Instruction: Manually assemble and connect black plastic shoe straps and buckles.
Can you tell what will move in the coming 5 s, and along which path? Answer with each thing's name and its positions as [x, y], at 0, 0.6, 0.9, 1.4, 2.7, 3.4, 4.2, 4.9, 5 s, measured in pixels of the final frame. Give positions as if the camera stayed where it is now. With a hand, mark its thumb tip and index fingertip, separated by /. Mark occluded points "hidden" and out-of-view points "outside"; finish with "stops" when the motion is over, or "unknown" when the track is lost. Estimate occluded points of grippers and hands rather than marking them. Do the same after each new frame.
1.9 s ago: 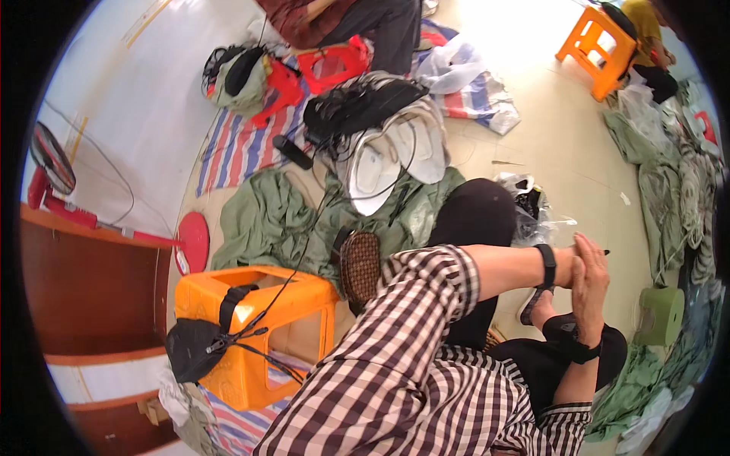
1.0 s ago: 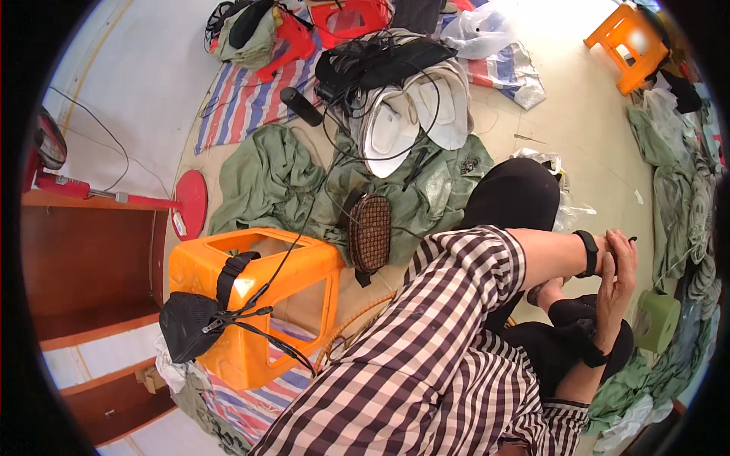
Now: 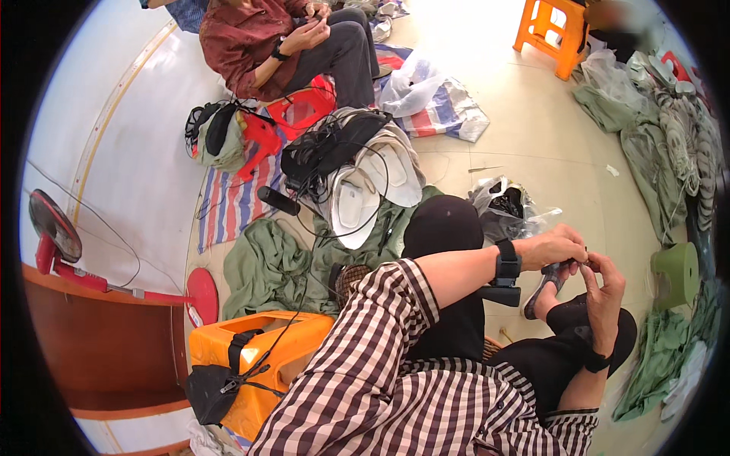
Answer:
black shoe strap: [579, 254] [564, 255] [569, 254] [572, 254] [568, 264] [572, 271] [572, 245] [564, 236] [565, 240]
left hand: [584, 257]/[579, 264] [573, 252]/[581, 255] [577, 250]/[585, 242] [575, 249]/[577, 254] [574, 256]/[571, 271] [572, 260]/[567, 276] [555, 234]/[558, 237] [558, 222]/[557, 230] [560, 231]/[557, 235]
right hand: [586, 267]/[590, 256] [594, 269]/[598, 254] [596, 269]/[601, 255] [595, 269]/[599, 254] [607, 264]/[601, 251] [605, 276]/[599, 261] [588, 260]/[587, 246] [561, 253]/[565, 242] [560, 255]/[565, 243]

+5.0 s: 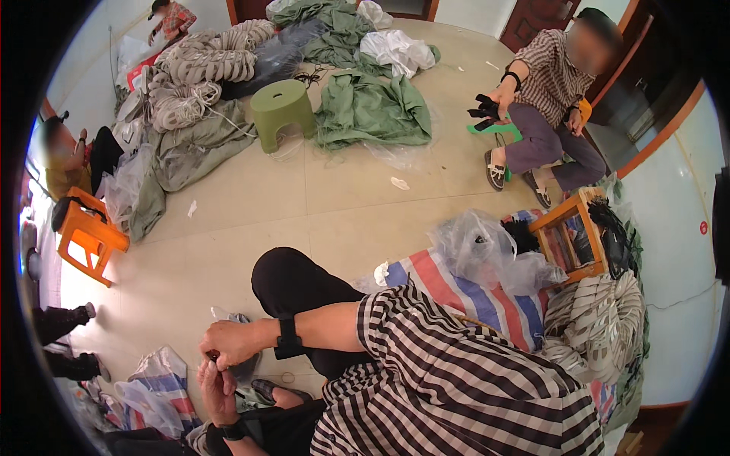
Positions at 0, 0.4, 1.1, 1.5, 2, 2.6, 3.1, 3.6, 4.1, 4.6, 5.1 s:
black shoe strap: [212, 358] [213, 351] [192, 413] [191, 413] [201, 429] [208, 429] [206, 429] [193, 399] [220, 387] stops
small metal buckle: hidden hidden hidden hidden hidden hidden hidden hidden [213, 366] [211, 379] [216, 382]
left hand: [207, 364]/[213, 363] [204, 351]/[211, 356] [193, 426]/[191, 408] [193, 427]/[196, 418] [192, 428]/[191, 413] [194, 429]/[196, 415] [193, 431]/[208, 432] [185, 408]/[192, 410] [213, 368]/[226, 374] [205, 381]/[218, 383] [214, 395]/[222, 388]
right hand: [223, 368]/[214, 359] [289, 274]/[284, 275] [325, 305]/[319, 295] [326, 304]/[320, 295] [322, 303]/[317, 294] [325, 305]/[320, 295] [322, 306]/[319, 297] [247, 366]/[242, 359] [211, 367]/[198, 363] [213, 376]/[202, 375] [220, 371]/[214, 370]

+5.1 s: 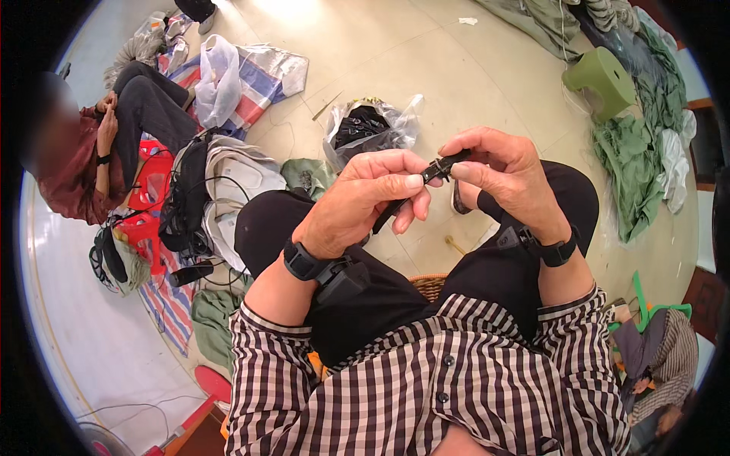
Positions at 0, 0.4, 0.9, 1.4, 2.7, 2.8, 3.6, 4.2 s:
black shoe strap: [422, 181] [426, 183] [427, 183] [429, 195] [507, 109] [514, 112] [472, 170] [461, 171]
small metal buckle: [437, 169] [440, 172] [440, 173] [438, 186] hidden hidden [486, 163] [474, 159]
left hand: [417, 176]/[437, 184] [420, 176]/[435, 183] [421, 177]/[436, 187] [425, 188]/[433, 200] [486, 128]/[492, 137] [486, 131]/[493, 141] [465, 165]/[478, 189] [458, 162]/[464, 181]
right hand: [458, 170]/[448, 157] [455, 179]/[445, 153] [453, 183]/[442, 158] [450, 192]/[443, 173] [531, 97]/[516, 86] [533, 100]/[519, 88] [498, 177]/[495, 143] [485, 173]/[482, 148]

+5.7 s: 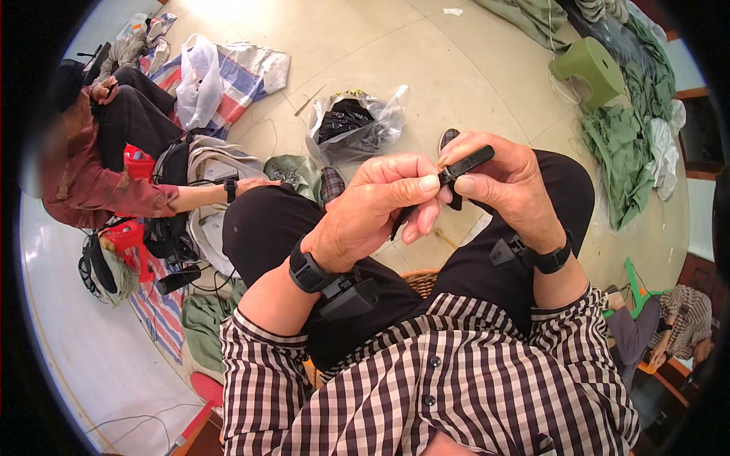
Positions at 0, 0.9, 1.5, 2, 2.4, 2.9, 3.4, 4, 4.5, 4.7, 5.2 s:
black shoe strap: [443, 180] [432, 176] [447, 175] [466, 135] [429, 143] [432, 154] [429, 158] [418, 161] [414, 163] [414, 161] [419, 168]
bunch of black straps: [258, 239] [258, 239] [258, 239] [258, 239] [258, 239] [266, 226] [255, 232] [160, 245] [226, 211] [252, 199] [278, 226]
left hand: [435, 173]/[444, 197] [426, 175]/[426, 180] [434, 176]/[434, 186] [168, 169]/[177, 161] [270, 252]/[272, 249] [282, 237]/[273, 236] [276, 240]/[278, 244] [188, 238]/[191, 238] [248, 219]/[250, 222] [269, 207]/[269, 214] [293, 236]/[298, 232]
right hand: [457, 183]/[449, 163] [437, 190]/[434, 169] [448, 185]/[442, 167] [465, 135]/[461, 127] [429, 143]/[422, 134] [432, 155]/[426, 146] [428, 161]/[424, 151] [419, 163]/[412, 157] [420, 168]/[411, 160] stops

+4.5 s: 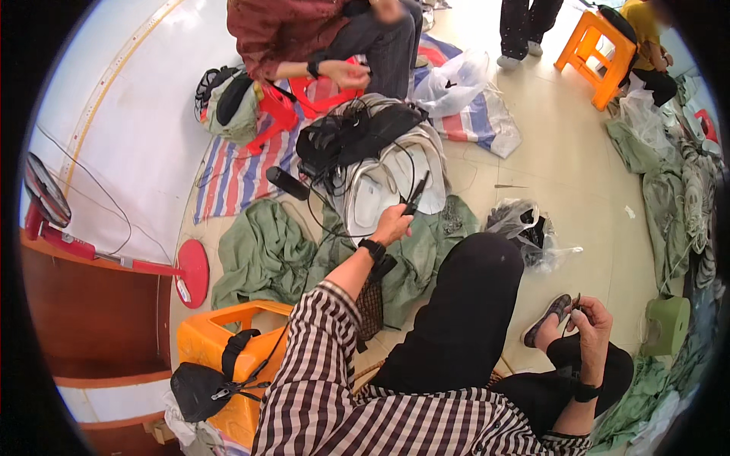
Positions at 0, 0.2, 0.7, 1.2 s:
bunch of black straps: [414, 198] [432, 210] [421, 244] [407, 253]
left hand: [412, 218]/[409, 221] [427, 224]/[422, 229] [415, 259]/[420, 260] [404, 268]/[403, 261]

